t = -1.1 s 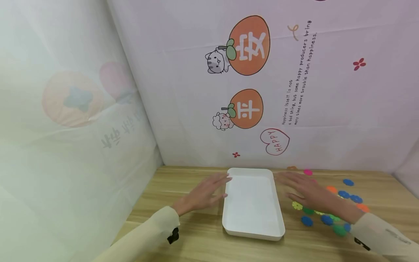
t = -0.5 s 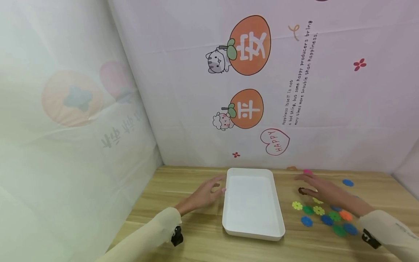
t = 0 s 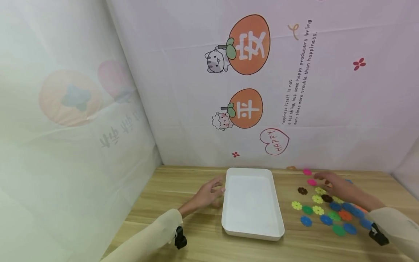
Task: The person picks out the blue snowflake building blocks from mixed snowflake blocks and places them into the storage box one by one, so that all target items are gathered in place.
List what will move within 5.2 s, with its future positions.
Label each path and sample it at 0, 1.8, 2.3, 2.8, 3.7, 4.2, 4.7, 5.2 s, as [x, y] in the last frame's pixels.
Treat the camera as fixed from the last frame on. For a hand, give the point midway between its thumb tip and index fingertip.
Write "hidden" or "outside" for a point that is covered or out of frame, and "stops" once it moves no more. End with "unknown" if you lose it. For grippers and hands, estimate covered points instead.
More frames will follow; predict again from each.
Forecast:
blue snowflake block: [349, 182] hidden [331, 176] [309, 174] [270, 170] [256, 173] [246, 176] [237, 180]
left hand: [228, 183] [231, 191] stops

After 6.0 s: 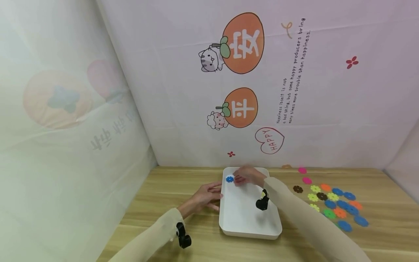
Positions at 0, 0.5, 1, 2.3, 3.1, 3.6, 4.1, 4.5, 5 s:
right hand: [238, 175] [241, 173] [250, 172] [286, 172] unknown

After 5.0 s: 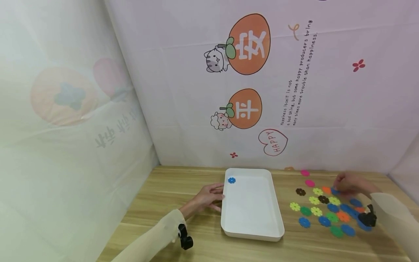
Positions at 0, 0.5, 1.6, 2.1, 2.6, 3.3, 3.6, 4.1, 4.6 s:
blue snowflake block: hidden hidden [279, 172] [267, 171] [252, 173] [237, 183] [234, 187] stops

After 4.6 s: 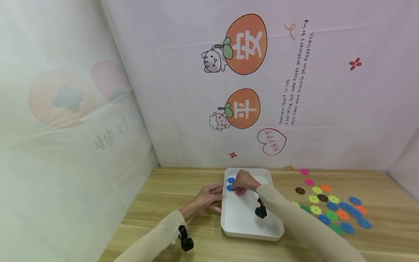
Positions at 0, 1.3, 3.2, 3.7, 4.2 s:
right hand: [237, 187] [257, 177] unknown

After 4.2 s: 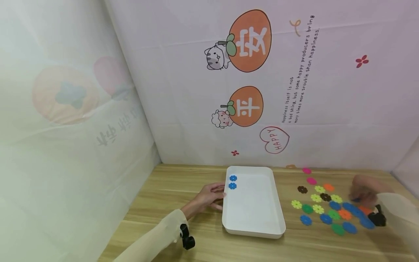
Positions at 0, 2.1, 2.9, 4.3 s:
blue snowflake block: [356, 199] [317, 176] [276, 172] [233, 192]
right hand: [358, 195] [322, 176] [283, 171] [240, 190]

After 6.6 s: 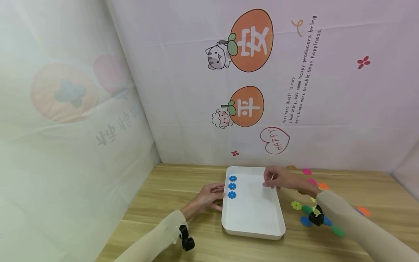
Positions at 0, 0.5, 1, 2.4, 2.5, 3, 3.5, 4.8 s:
blue snowflake block: [306, 221] [306, 221] [306, 221] [293, 200] [291, 197] [281, 187] [267, 181] [235, 199]
right hand: [269, 183] [291, 196] [308, 217] [298, 198] [297, 196] [286, 185] [272, 181] [241, 195]

